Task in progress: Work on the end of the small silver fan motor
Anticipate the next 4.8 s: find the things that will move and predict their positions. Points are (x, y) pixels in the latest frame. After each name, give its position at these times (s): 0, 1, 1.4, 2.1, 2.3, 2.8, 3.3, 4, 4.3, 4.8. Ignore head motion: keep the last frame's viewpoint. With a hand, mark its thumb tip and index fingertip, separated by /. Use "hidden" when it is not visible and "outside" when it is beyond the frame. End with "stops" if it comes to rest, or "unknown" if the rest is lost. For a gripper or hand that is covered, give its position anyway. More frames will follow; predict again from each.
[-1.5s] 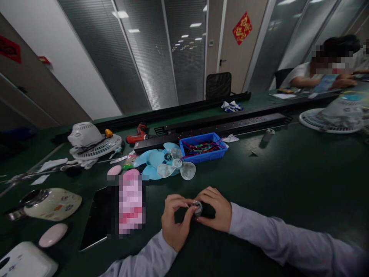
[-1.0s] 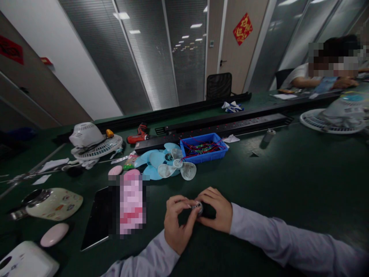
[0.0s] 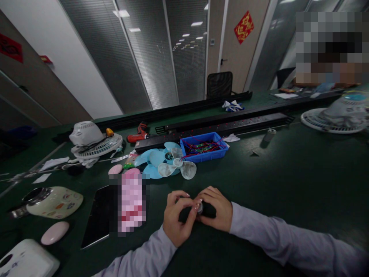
left hand: (193, 208)/(197, 205) (192, 204)/(179, 207) (186, 195)/(178, 195) (190, 206)/(185, 203) (193, 209)/(188, 206) (196, 207)/(190, 204) (194, 206)/(193, 203) (195, 207)/(192, 203) (195, 207)/(188, 206) (188, 200)/(187, 196)

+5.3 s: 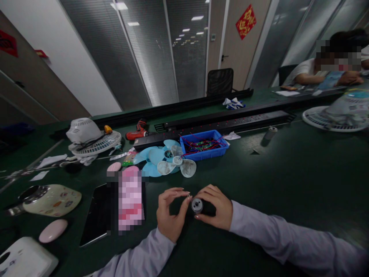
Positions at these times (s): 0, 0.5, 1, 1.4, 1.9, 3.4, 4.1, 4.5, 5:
tiny metal washer: (190, 197) hidden hidden hidden (196, 205) hidden hidden hidden hidden
left hand: (187, 199)/(180, 194) (192, 207)/(185, 201) (192, 207)/(190, 199) (192, 208)/(188, 200) (193, 207)/(193, 200) (195, 204)/(193, 199) (187, 195)/(184, 184) (192, 204)/(190, 200) (193, 204)/(192, 201)

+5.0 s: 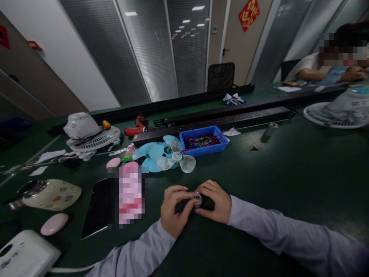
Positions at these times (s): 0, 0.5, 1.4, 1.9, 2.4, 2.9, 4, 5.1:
left hand: (193, 199)/(192, 195) (196, 203)/(193, 194) (186, 190)/(182, 190) (196, 207)/(190, 191) (205, 223)/(194, 189) (204, 212)/(201, 195) stops
right hand: (197, 212)/(194, 197) (198, 210)/(194, 197) (197, 213)/(193, 196) (200, 209)/(200, 195) (205, 226)/(203, 218) (197, 200)/(193, 198) (197, 200)/(195, 197) (197, 197)/(194, 199)

